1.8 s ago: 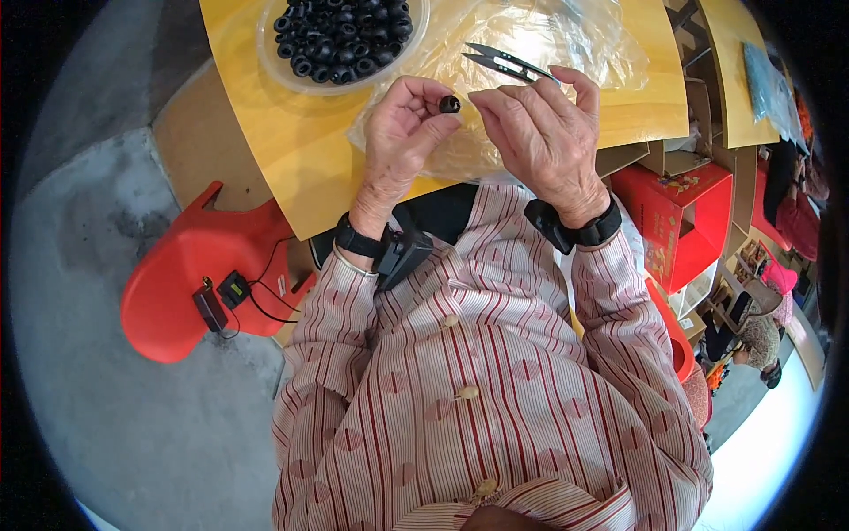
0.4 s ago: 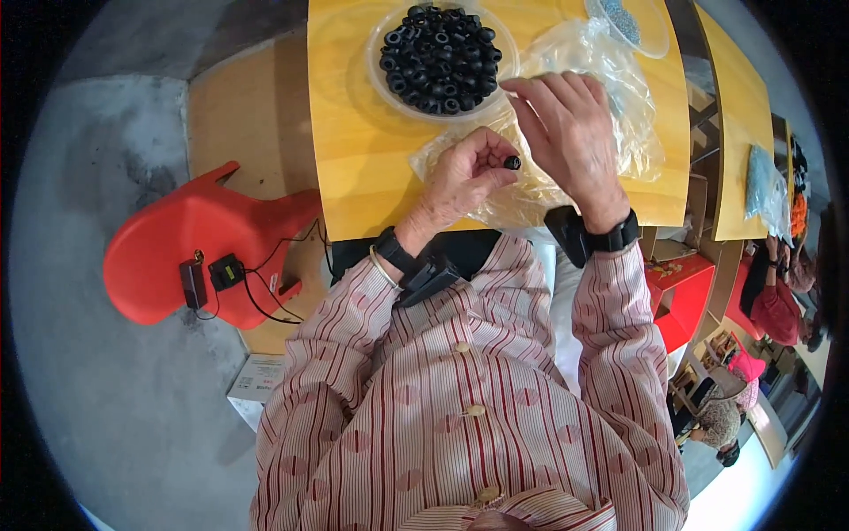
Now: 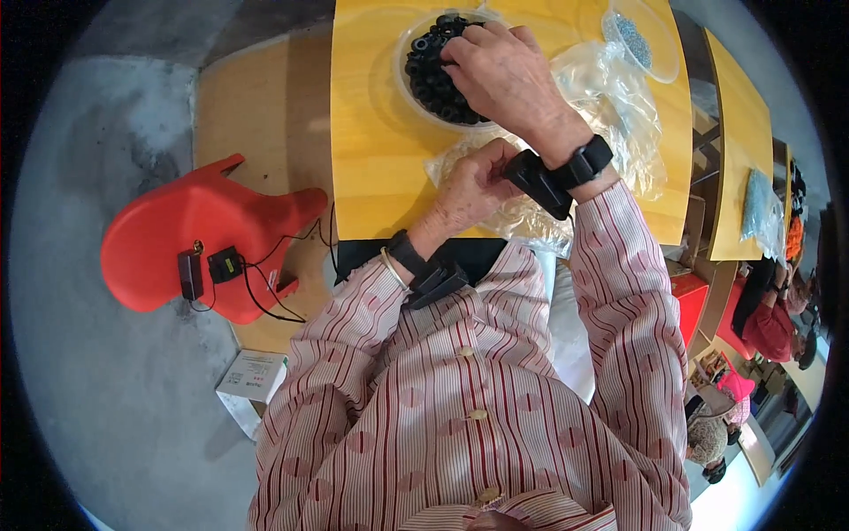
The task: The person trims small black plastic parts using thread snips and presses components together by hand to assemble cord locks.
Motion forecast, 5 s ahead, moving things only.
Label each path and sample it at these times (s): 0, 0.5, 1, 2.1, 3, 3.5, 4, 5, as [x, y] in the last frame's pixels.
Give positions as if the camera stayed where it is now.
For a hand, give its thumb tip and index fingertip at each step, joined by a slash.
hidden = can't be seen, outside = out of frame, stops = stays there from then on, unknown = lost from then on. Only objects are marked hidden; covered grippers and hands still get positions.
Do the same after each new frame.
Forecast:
small black cord lock plunger: hidden hidden [550, 133] [551, 173] [540, 177] [537, 172] [532, 173] [528, 177]
right hand: [454, 67]/[452, 54] [455, 65]/[458, 56] [570, 138]/[551, 131] [555, 183]/[550, 162] [542, 185]/[541, 169] [541, 183]/[549, 167] [538, 199]/[545, 178] [531, 195]/[543, 186]

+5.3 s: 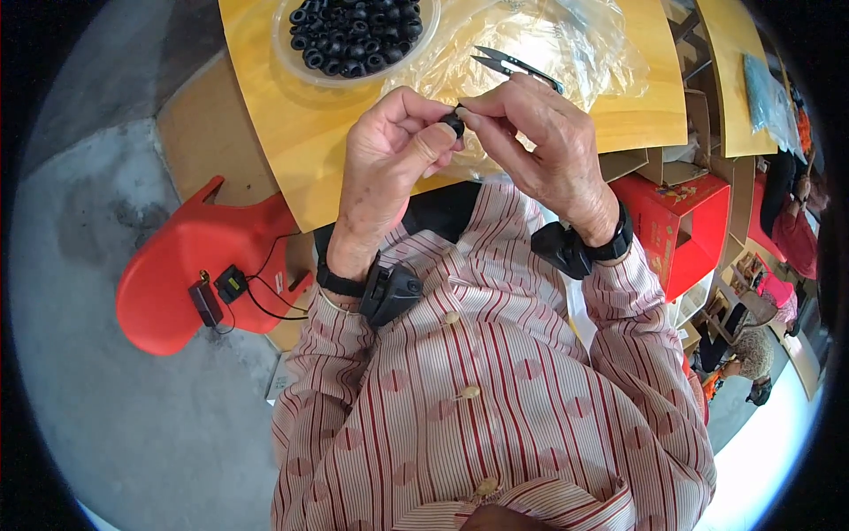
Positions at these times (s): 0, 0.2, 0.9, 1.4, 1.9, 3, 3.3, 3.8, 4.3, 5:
round black cord lock housing: [451, 125] [452, 124] [454, 122] [467, 140] [460, 146] [461, 156] [458, 149] [464, 162] [460, 175] [447, 170]
small black cord lock plunger: [459, 110] [459, 108] [459, 113] [468, 127] hidden hidden hidden hidden [464, 161] [470, 155]
left hand: [448, 127]/[446, 117] [445, 124]/[445, 116] [447, 124]/[447, 116] [452, 133]/[464, 132] [445, 137]/[454, 137] [452, 145]/[457, 141] [444, 150]/[452, 142] [455, 157]/[454, 162] [458, 184]/[452, 137] [456, 185]/[458, 111]
right hand: [469, 129]/[480, 112] [471, 128]/[476, 112] [465, 157]/[478, 124] [469, 163]/[483, 128] [471, 155]/[474, 129] [462, 174]/[475, 137] [454, 175]/[477, 139] [454, 182]/[477, 148] [452, 195]/[478, 157] [447, 169]/[464, 149]

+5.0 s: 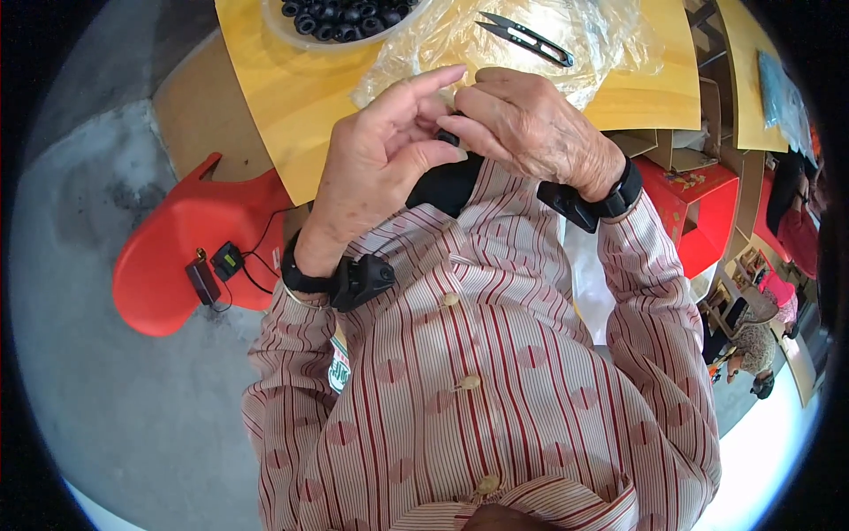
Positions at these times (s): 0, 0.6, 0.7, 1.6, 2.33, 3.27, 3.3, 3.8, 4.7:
round black cord lock housing: [448, 138] [433, 118] [430, 118] [487, 213] [505, 286] [507, 303] [507, 303] [504, 302] [496, 287]
small black cord lock plunger: [472, 122] [477, 118] [474, 123] [495, 210] [552, 267] [530, 284] [529, 281] [519, 269] [506, 278]
left hand: [457, 154]/[461, 76] [441, 128]/[437, 99] [437, 127]/[433, 109] [470, 227]/[477, 207] [507, 303]/[520, 260] [509, 313]/[520, 273] [510, 312]/[523, 276] [505, 308]/[516, 279] [489, 305]/[487, 243]
right hand: [448, 137]/[467, 117] [472, 141]/[466, 111] [468, 145]/[469, 113] [499, 217]/[498, 199] [547, 279]/[552, 262] [522, 294]/[532, 279] [521, 292]/[531, 276] [513, 281]/[528, 265] [498, 288]/[519, 287]

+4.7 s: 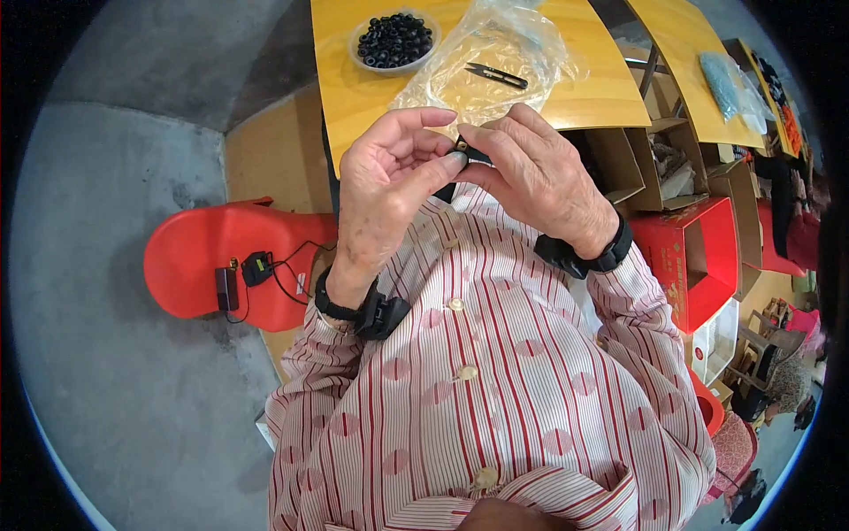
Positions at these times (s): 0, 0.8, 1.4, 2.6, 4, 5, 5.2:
round black cord lock housing: [459, 154] [468, 170] [468, 172] [463, 180] [469, 194] [467, 195] [465, 206]
small black cord lock plunger: [463, 143] [466, 154] [467, 156] [463, 164] hidden hidden [468, 196]
left hand: [453, 159]/[446, 116] [459, 170]/[455, 120] [457, 167]/[450, 126] [457, 175]/[454, 129] [466, 207]/[467, 150] [466, 208]/[469, 154] [460, 224]/[473, 163]
right hand: [468, 180]/[468, 138] [476, 182]/[478, 150] [479, 183]/[473, 149] [469, 192]/[482, 166] [467, 210]/[484, 180] [467, 217]/[492, 192] [465, 226]/[486, 194]

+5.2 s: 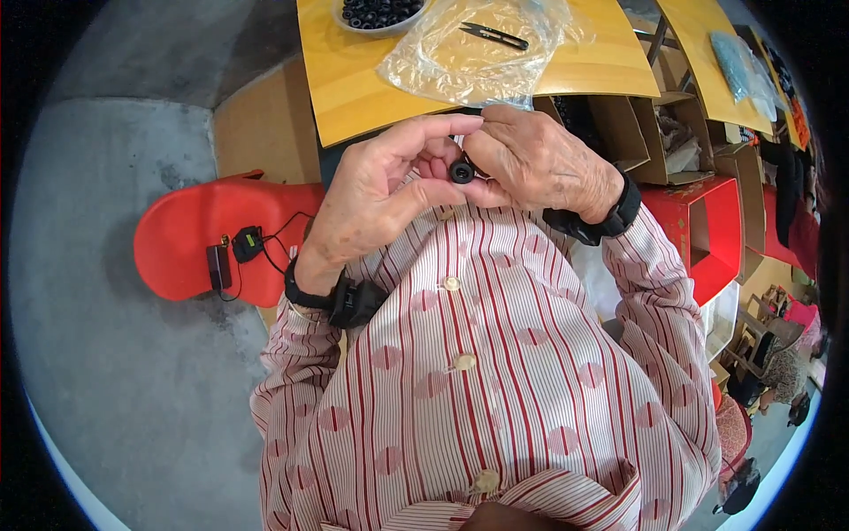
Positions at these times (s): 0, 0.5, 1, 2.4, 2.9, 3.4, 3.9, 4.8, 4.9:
round black cord lock housing: [462, 171] [459, 182] [463, 191] hidden hidden hidden [472, 199] [478, 216] [480, 215]
small black cord lock plunger: [466, 159] [462, 168] [464, 178] hidden hidden hidden [473, 188] [477, 207] [478, 207]
left hand: [457, 191]/[471, 123] [458, 222]/[478, 136] [466, 222]/[481, 145] [455, 183]/[458, 128] [464, 180]/[462, 130] [462, 183]/[459, 135] [461, 245]/[480, 155] [474, 250]/[492, 170] [473, 249]/[493, 172]
right hand: [462, 192]/[486, 158] [457, 206]/[477, 167] [458, 214]/[477, 174] [455, 209]/[485, 168] [457, 221]/[483, 164] [453, 218]/[478, 175] [456, 220]/[484, 183] [457, 233]/[493, 193] [458, 235]/[494, 194]

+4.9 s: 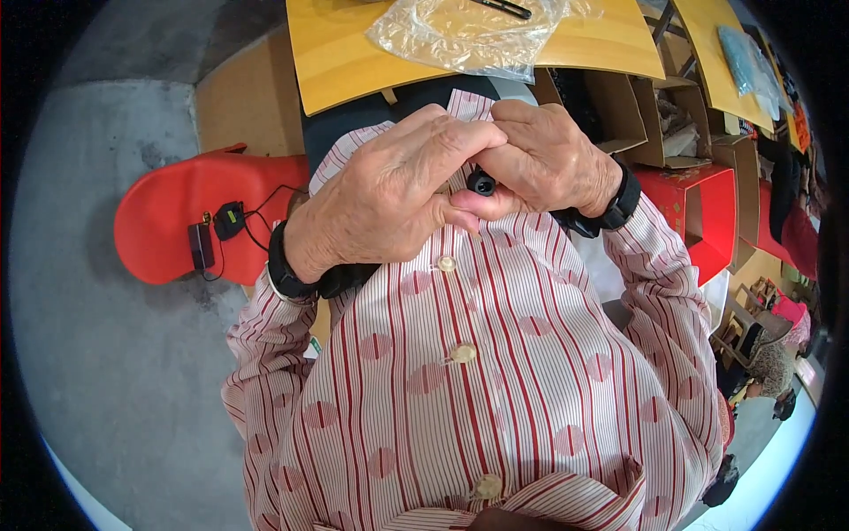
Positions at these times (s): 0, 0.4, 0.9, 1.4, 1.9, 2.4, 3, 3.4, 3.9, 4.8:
round black cord lock housing: [483, 185] [490, 170] [483, 140] [487, 144] [563, 64] hidden hidden hidden hidden hidden
small black cord lock plunger: [480, 175] [487, 163] [482, 133] [485, 137] [565, 60] hidden hidden hidden hidden hidden
left hand: [474, 222]/[501, 136] [493, 219]/[505, 121] [470, 141]/[463, 157] [469, 135]/[462, 157] [435, 163]/[446, 162] [393, 209]/[406, 194] [361, 393]/[382, 377] [328, 453]/[320, 434] [368, 205]/[357, 213] outside
right hand: [456, 206]/[497, 163] [460, 190]/[505, 148] [468, 165]/[516, 127] [472, 165]/[520, 138] [553, 77]/[581, 65] [639, 70]/[662, 73] [544, 337]/[525, 307] [567, 367]/[584, 361] [510, 209]/[518, 202] [411, 152]/[431, 142]

